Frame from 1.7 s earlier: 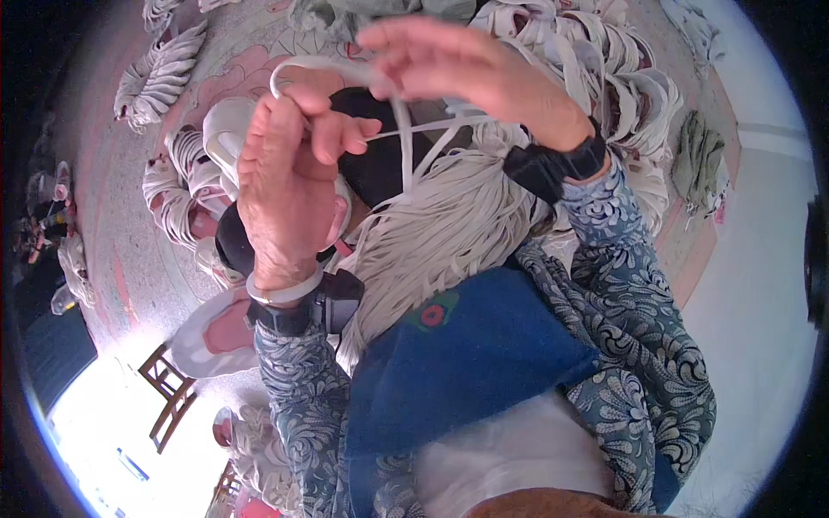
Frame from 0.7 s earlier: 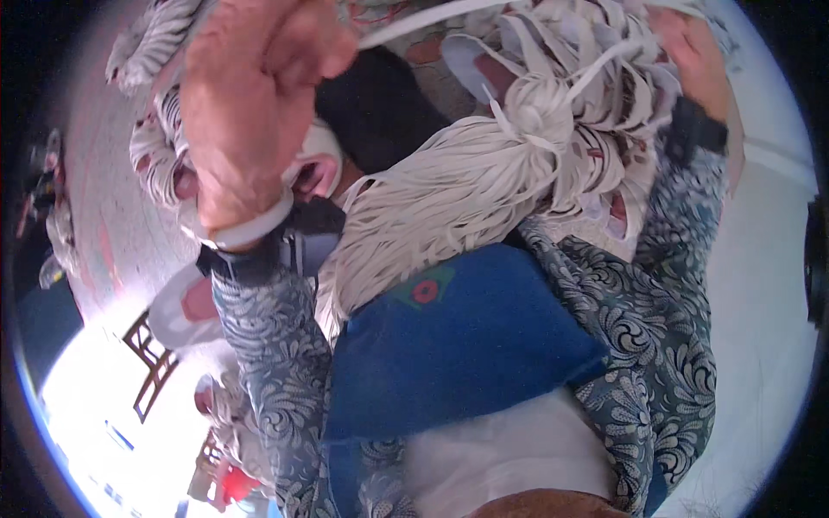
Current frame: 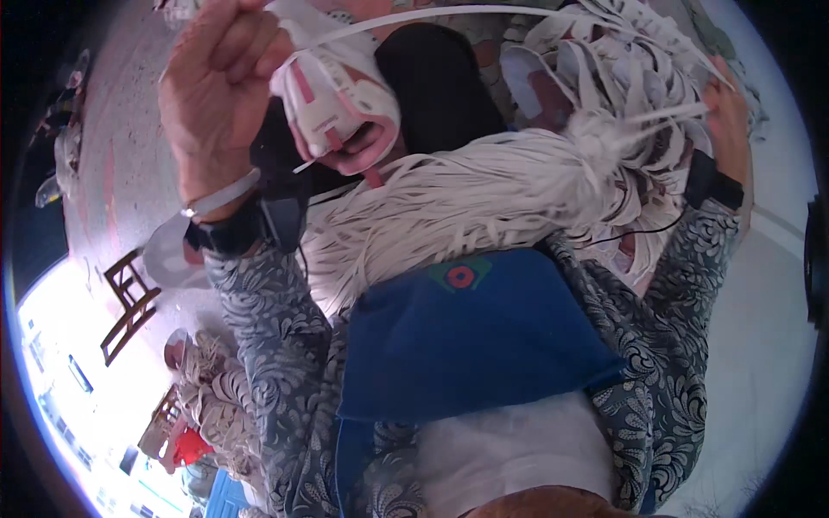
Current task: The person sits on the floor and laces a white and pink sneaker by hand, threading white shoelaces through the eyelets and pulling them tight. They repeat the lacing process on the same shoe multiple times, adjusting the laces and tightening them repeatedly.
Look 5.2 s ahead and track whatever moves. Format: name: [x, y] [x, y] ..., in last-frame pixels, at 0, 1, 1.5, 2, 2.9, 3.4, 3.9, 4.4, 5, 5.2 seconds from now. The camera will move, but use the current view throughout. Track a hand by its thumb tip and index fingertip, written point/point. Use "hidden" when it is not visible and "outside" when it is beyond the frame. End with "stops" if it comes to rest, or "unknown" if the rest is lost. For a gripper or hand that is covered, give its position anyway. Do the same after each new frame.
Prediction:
white shoelace: [453, 10] [444, 32] [297, 149] [307, 111] [355, 139] [366, 90] [323, 97] [342, 129] [323, 158] [328, 154]
left hand: [210, 12]/outside [161, 148]/[161, 128] [264, 144]/[276, 142] [181, 279]/[191, 275] [357, 68]/[357, 29] [270, 122]/[292, 120] [229, 154]/[217, 140] [317, 100]/[325, 84] [241, 154]/[255, 146] [223, 152]/[228, 128]
right hand: [713, 72]/[702, 58] [622, 39]/[620, 36] [359, 107]/[358, 51] [418, 13]/[399, 22] [338, 24]/[351, 14] [454, 64]/[449, 80] [413, 86]/[398, 75] [383, 97]/[389, 95] [380, 122]/[366, 111] [406, 108]/[394, 102]

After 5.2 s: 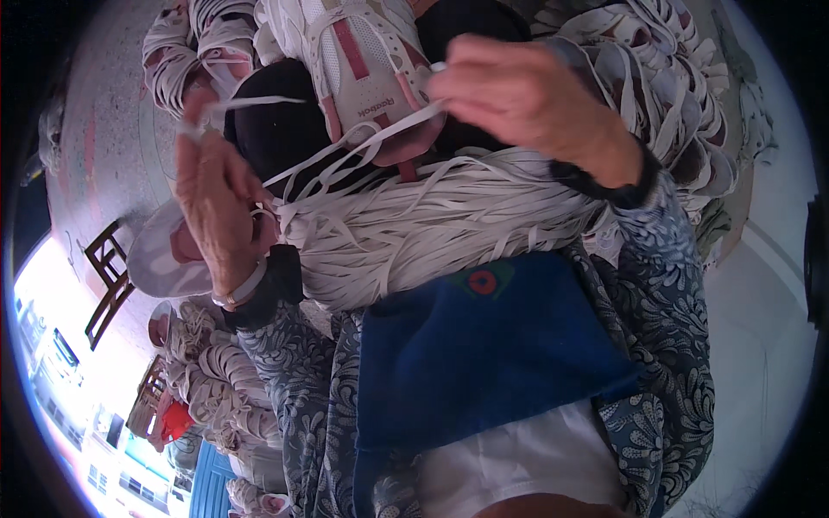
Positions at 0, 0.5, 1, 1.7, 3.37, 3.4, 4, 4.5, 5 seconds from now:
white and pink sneaker: [367, 78] [367, 78] [367, 78] [363, 76] [376, 77] [377, 77] [340, 38] stops
white shoelace: [352, 142] [375, 154] [359, 157] [354, 160] [365, 162] [366, 162] [317, 166] [316, 156] [323, 158]
left hand: [217, 132]/[224, 99] [219, 151]/[235, 145] [224, 137]/[229, 121] [324, 42]/[321, 46] [341, 29]/[344, 11] [341, 30]/[343, 11] [236, 66]/[256, 46] [221, 156]/[247, 136] [336, 221]/[327, 214]
right hand: [452, 99]/[441, 90] [518, 66]/[515, 40] [443, 62]/[428, 38] [366, 18]/[376, 13] [389, 14]/[388, 1] [388, 13]/[386, 0] [305, 59]/[302, 59] [296, 116]/[287, 135] [335, 112]/[297, 125]

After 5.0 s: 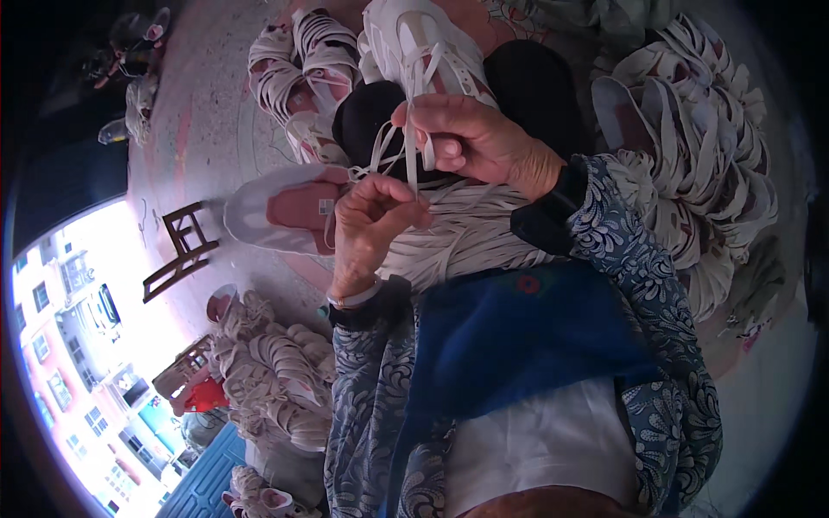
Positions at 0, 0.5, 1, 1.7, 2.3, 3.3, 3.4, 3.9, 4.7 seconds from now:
white and pink sneaker: [425, 65] [425, 65] [437, 96] [443, 118] [449, 112] [441, 93] stops
white shoelace: [409, 149] [427, 73] [290, 123] [305, 177] [339, 168] [468, 113] [462, 92] [492, 59] [430, 54]
left hand: [413, 203]/[407, 196] [420, 129]/[433, 113] [62, 270]/[52, 253] [147, 386]/[141, 388] [155, 303]/[142, 281] [332, 127]/[352, 107] [185, 201]/[184, 173] [129, 253]/[112, 251] [357, 94]/[354, 76]
right hand: [420, 114]/[393, 122] [415, 128]/[408, 114] [441, 87]/[427, 82] [417, 103]/[411, 94] [423, 60]/[416, 66] [607, 20]/[582, 10] [676, 30]/[662, 18] [654, 30]/[640, 16] [492, 48]/[487, 38]

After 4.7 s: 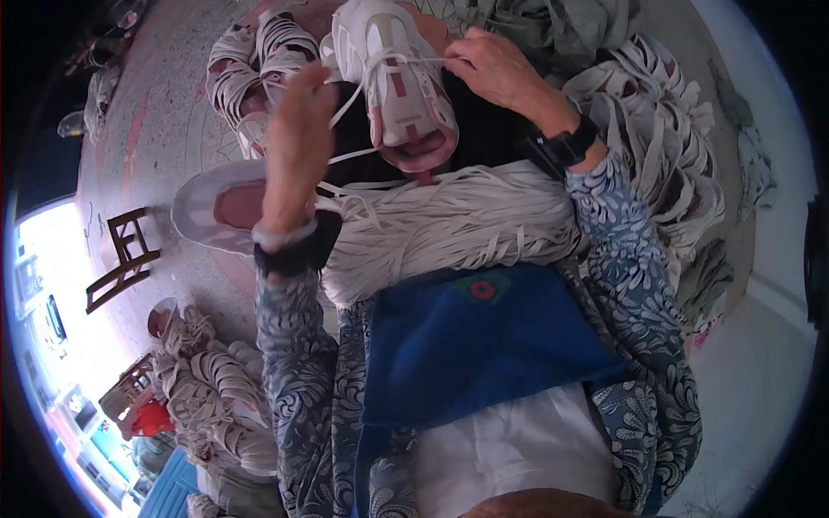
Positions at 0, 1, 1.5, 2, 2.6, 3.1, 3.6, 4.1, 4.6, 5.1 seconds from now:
white and pink sneaker: [399, 91] [399, 91] [399, 91] [399, 91] [399, 91] [399, 91] [400, 106] [397, 99] [401, 99] [422, 95]
left hand: [321, 91]/[319, 74] [304, 80]/[303, 75] [362, 82]/[356, 88] [326, 63]/[334, 56] [351, 81]/[348, 80] [353, 74]/[353, 74] [368, 71]/[361, 59] [372, 92]/[359, 68] [366, 72]/[367, 53] [408, 70]/[398, 65]
right hand: [454, 59]/[449, 49] [470, 34]/[470, 38] [430, 60]/[434, 57] [455, 51]/[449, 43] [429, 59]/[438, 62] [414, 59]/[430, 61] [411, 61]/[426, 60] [421, 93]/[435, 69] [424, 81]/[420, 59] [433, 77]/[430, 72]

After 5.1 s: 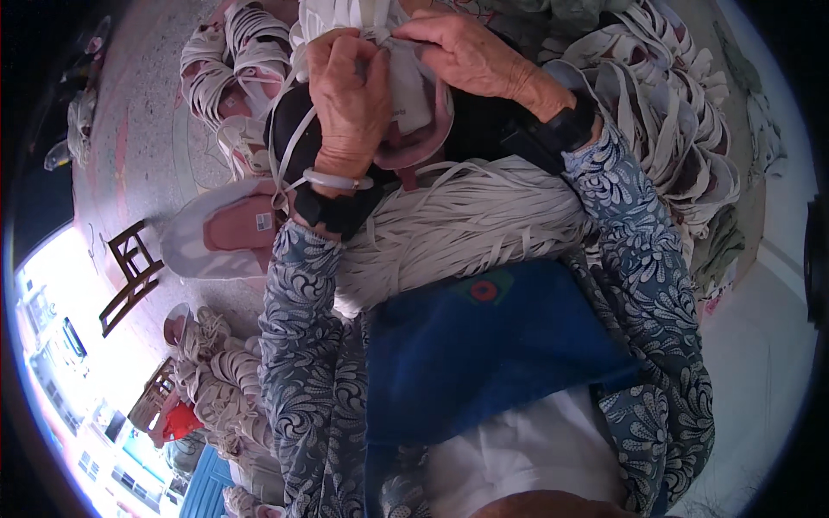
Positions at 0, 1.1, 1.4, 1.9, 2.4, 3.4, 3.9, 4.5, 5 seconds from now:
white and pink sneaker: [404, 80] [370, 46] [379, 62] [380, 62] [391, 87] [401, 87] [392, 68] [387, 68] [373, 36]
white shoelace: [378, 39] [333, 52] [363, 36] [365, 33] [363, 43] [495, 154] [409, 141] [461, 136] [440, 72]
left hand: [384, 52]/[371, 49] [364, 79]/[341, 52] [362, 62]/[349, 37] [346, 52]/[351, 28] [352, 54]/[352, 35] [536, 299]/[559, 271] [376, 67]/[369, 71] [372, 41]/[362, 49] [389, 50]/[378, 46]
right hand: [415, 56]/[411, 51] [372, 89]/[350, 86] [373, 70]/[377, 50] [373, 51]/[387, 37] [369, 51]/[385, 42] [485, 76]/[458, 109] [439, 171]/[433, 173] [429, 112]/[424, 106] [452, 107]/[447, 121]

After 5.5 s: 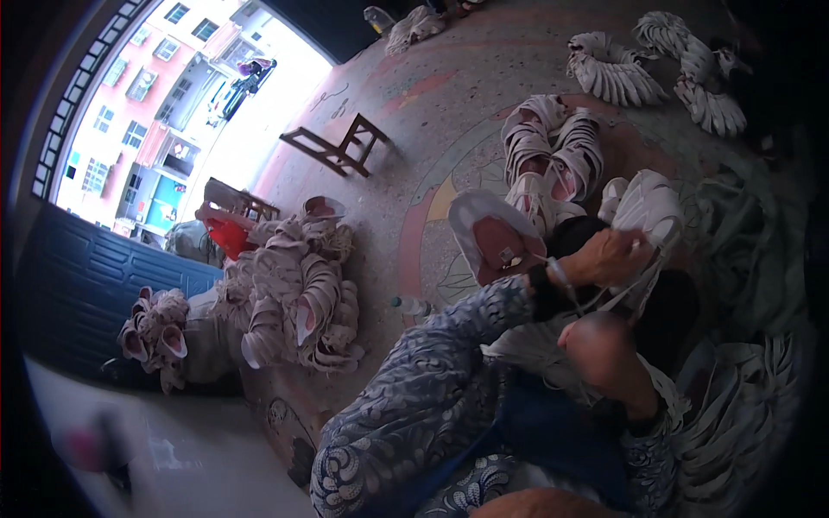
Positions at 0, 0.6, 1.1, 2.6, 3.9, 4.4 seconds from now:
white and pink sneaker: [644, 227] [645, 239] [644, 248] [639, 275] [636, 286] [649, 280]
white shoelace: [628, 295] [609, 313] [617, 272] [529, 242] [565, 183] [563, 249]
left hand: [639, 259]/[634, 258] [623, 284]/[622, 287] [612, 289]/[601, 289] [482, 106]/[442, 136] [387, 125]/[396, 187] [483, 87]/[500, 127]
right hand: [570, 341]/[566, 343] [637, 311]/[651, 289] [641, 303]/[652, 286] [612, 312]/[610, 301] [630, 247]/[633, 230] [706, 233]/[701, 237]

